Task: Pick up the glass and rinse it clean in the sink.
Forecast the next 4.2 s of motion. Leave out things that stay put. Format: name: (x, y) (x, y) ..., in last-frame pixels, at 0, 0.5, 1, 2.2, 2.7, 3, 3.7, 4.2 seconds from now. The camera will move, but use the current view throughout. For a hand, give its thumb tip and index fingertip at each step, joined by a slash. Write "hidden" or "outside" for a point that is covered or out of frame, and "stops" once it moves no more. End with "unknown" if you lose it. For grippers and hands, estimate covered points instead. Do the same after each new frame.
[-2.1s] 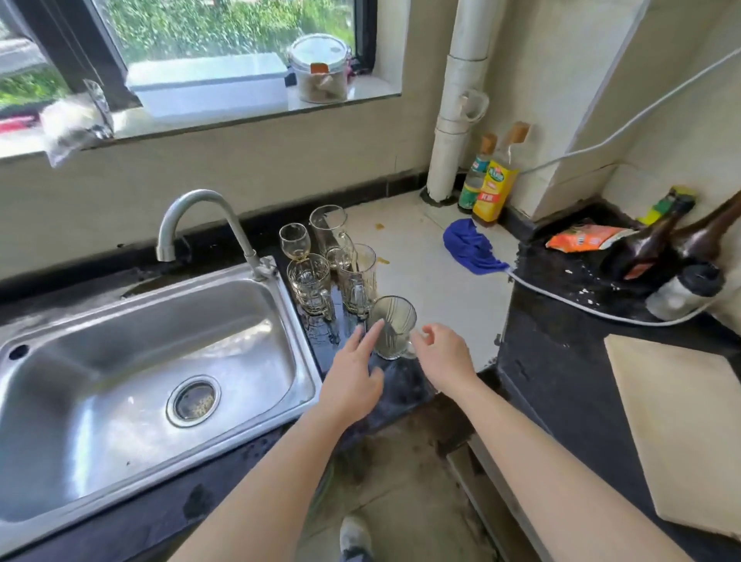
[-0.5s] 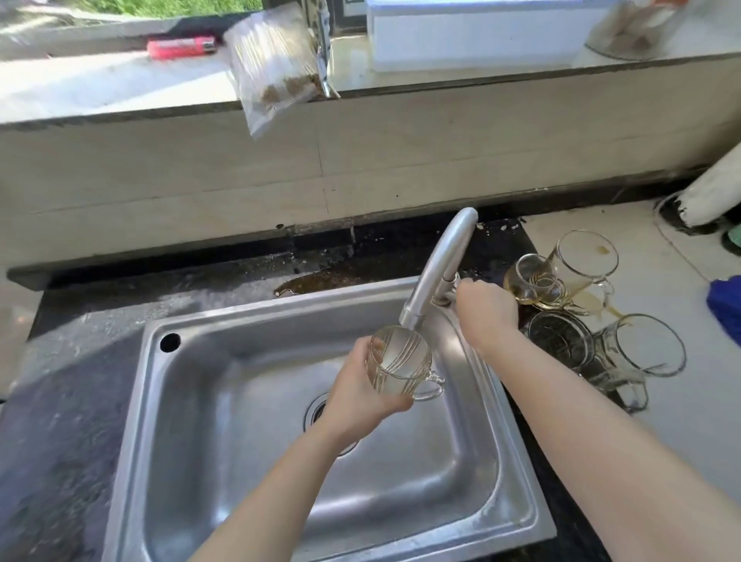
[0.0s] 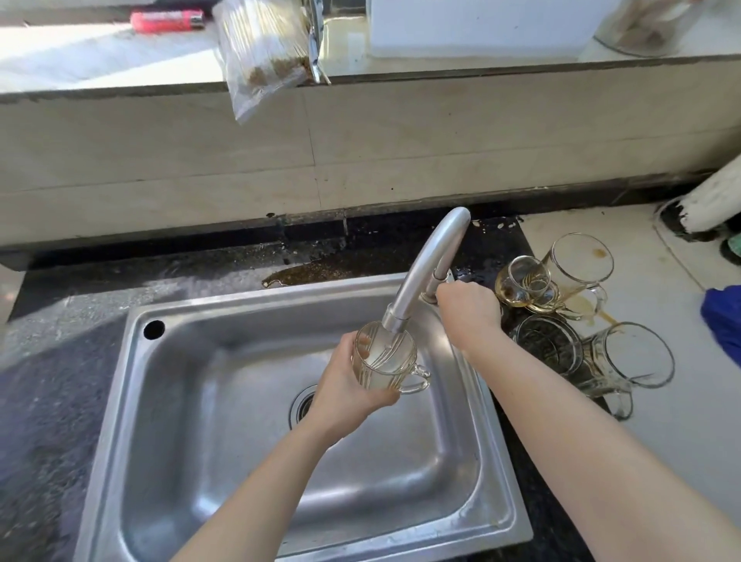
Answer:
ribbed glass mug: (384, 358) (368, 366) (373, 393) (369, 391) (377, 378) (385, 362) (402, 369) (378, 363)
left hand: (396, 394)/(379, 347) (385, 405)/(364, 353) (380, 438)/(376, 375) (347, 371)/(369, 377) (353, 342)/(354, 354) (357, 327)/(350, 335) (399, 333)/(396, 340) (328, 332)/(351, 356)
right hand: (464, 306)/(447, 296) (400, 312)/(418, 332) (386, 358)/(404, 373) (395, 363)/(399, 369) (394, 389)/(397, 385) (420, 331)/(394, 351) (410, 342)/(407, 366) (415, 325)/(409, 358)

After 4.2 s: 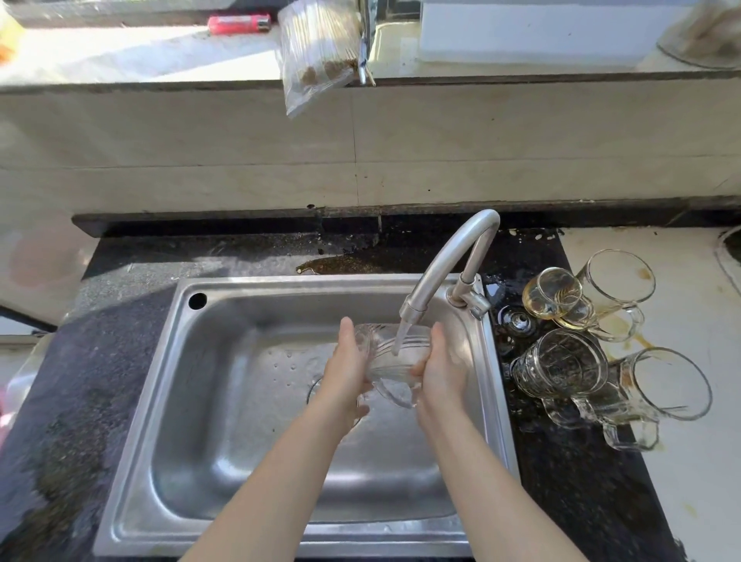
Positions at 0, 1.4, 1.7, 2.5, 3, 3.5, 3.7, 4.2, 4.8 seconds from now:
ribbed glass mug: (394, 356) (382, 338) (378, 340) (395, 358) (396, 379) (403, 355) (393, 358) (392, 362) (401, 396)
left hand: (350, 320)/(370, 347) (338, 321)/(353, 326) (339, 320)/(352, 347) (357, 337)/(363, 372) (369, 345)/(366, 366) (377, 357)/(374, 362) (366, 363)/(361, 366) (372, 378)/(371, 379) (358, 382)/(363, 383)
right hand: (435, 325)/(425, 356) (395, 295)/(378, 338) (400, 313)/(383, 311) (428, 357)/(419, 376) (443, 324)/(450, 352) (483, 317)/(472, 301) (487, 306)/(480, 290) (386, 356)/(418, 343) (404, 423)/(436, 376)

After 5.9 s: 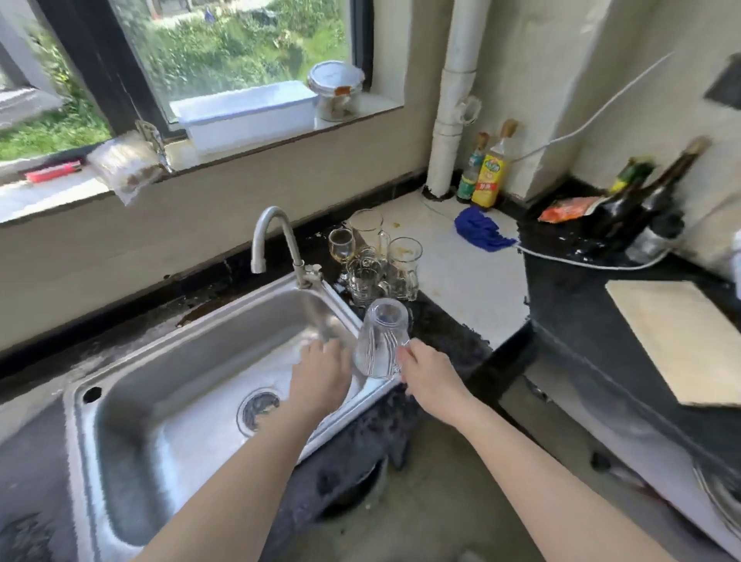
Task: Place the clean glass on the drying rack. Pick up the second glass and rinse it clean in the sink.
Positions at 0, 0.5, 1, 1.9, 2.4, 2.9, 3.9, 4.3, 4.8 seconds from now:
ribbed glass mug: (382, 338) outside outside outside outside outside outside hidden hidden
left hand: (343, 348)/(341, 346) (684, 445)/(670, 429) outside outside outside outside outside (637, 411)/(611, 387) (443, 344)/(429, 340)
right hand: (399, 345)/(403, 370) outside outside outside outside outside outside (700, 427)/(692, 413) (490, 334)/(486, 325)

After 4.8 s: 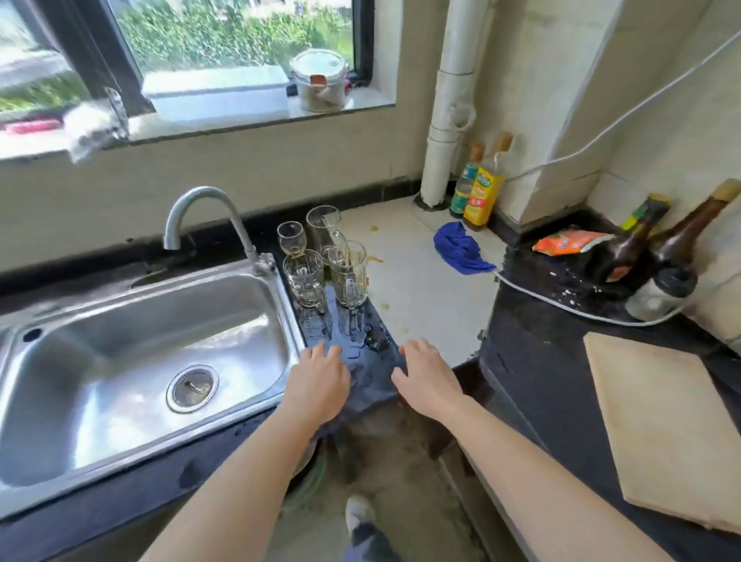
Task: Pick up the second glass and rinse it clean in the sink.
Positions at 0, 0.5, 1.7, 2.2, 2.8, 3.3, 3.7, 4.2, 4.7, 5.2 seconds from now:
square-dimpled glass mug: (304, 278) (304, 278) (206, 313) (210, 311) (205, 313) (203, 329) (204, 328) (205, 332) (217, 310) (204, 310)
metal faucet handle: (266, 263) (266, 263) (255, 257) (256, 260) (252, 257) (246, 254) stops
left hand: (342, 361)/(336, 354) (287, 303)/(282, 263) (208, 325)/(193, 302) (210, 321)/(194, 298) (208, 323)/(190, 298) (213, 334)/(203, 314) (166, 318)/(196, 313) (165, 306)/(194, 308) (202, 279)/(191, 287) (185, 269)/(182, 276)
right hand: (397, 363)/(401, 351) (316, 297)/(321, 290) (250, 262)/(256, 253) (266, 264)/(257, 263) (263, 267)/(257, 270) (206, 292)/(210, 309) (214, 299)/(215, 301) (212, 301)/(216, 301) (234, 292)/(228, 292) (216, 281)/(214, 282)

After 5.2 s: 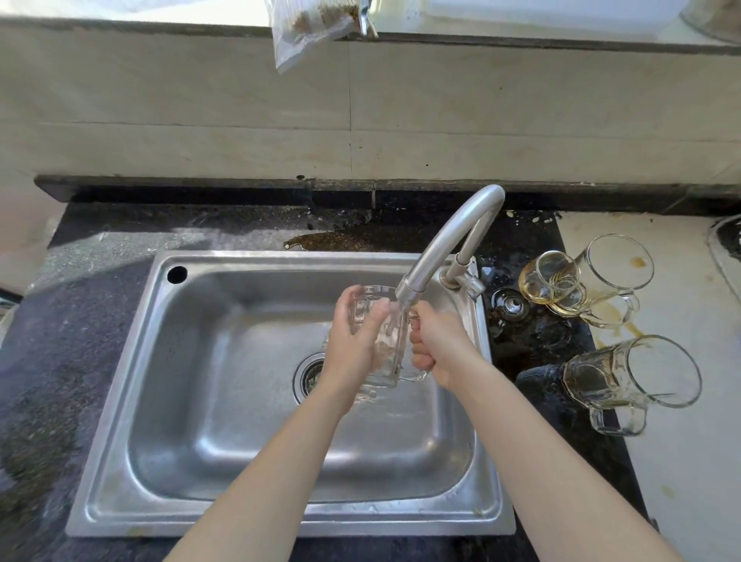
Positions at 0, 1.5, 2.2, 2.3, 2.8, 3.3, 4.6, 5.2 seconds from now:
square-dimpled glass mug: (381, 336) (353, 334) (372, 345) (374, 337) (380, 328) (381, 331) (394, 353) (388, 341)
left hand: (392, 299)/(369, 283) (337, 307)/(336, 318) (358, 323)/(359, 325) (353, 304)/(349, 323) (377, 290)/(383, 303) (371, 290)/(366, 300) (414, 377)/(389, 322) (374, 305)/(401, 319)
right hand: (412, 308)/(418, 323) (374, 305)/(362, 318) (390, 295)/(387, 288) (393, 298)/(393, 293) (381, 307)/(377, 298) (380, 296)/(380, 294) (475, 300)/(467, 286) (478, 288)/(477, 276)

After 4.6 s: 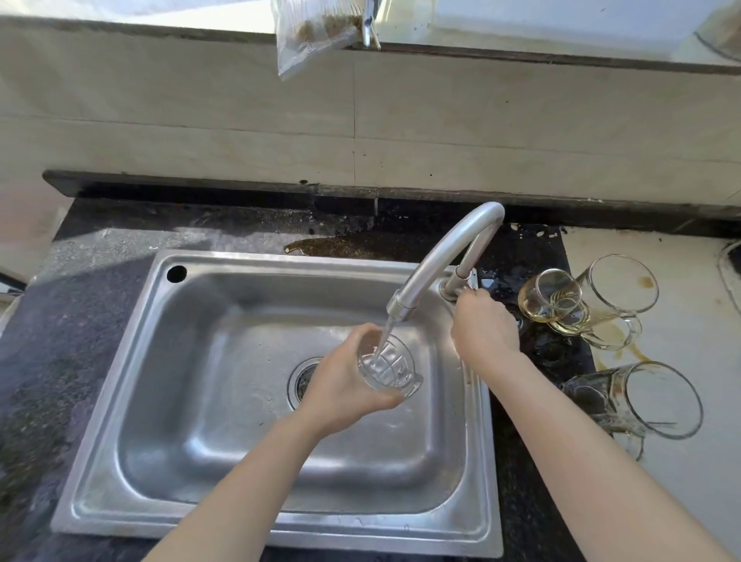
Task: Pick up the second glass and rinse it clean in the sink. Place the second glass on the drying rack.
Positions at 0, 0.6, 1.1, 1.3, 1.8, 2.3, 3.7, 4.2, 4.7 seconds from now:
square-dimpled glass mug: (387, 365) (382, 352) (379, 377) (381, 371) (384, 398) (384, 506) hidden hidden hidden
left hand: (406, 391)/(384, 333) (369, 315)/(396, 331) (377, 343)/(389, 369) (364, 357)/(370, 378) (338, 374)/(349, 384) (318, 428)/(335, 410) unknown
right hand: (473, 314)/(466, 299) (476, 302)/(476, 289) (412, 364)/(420, 370) (406, 376)/(433, 398) (427, 410)/(446, 472) (414, 506)/(390, 556) unknown

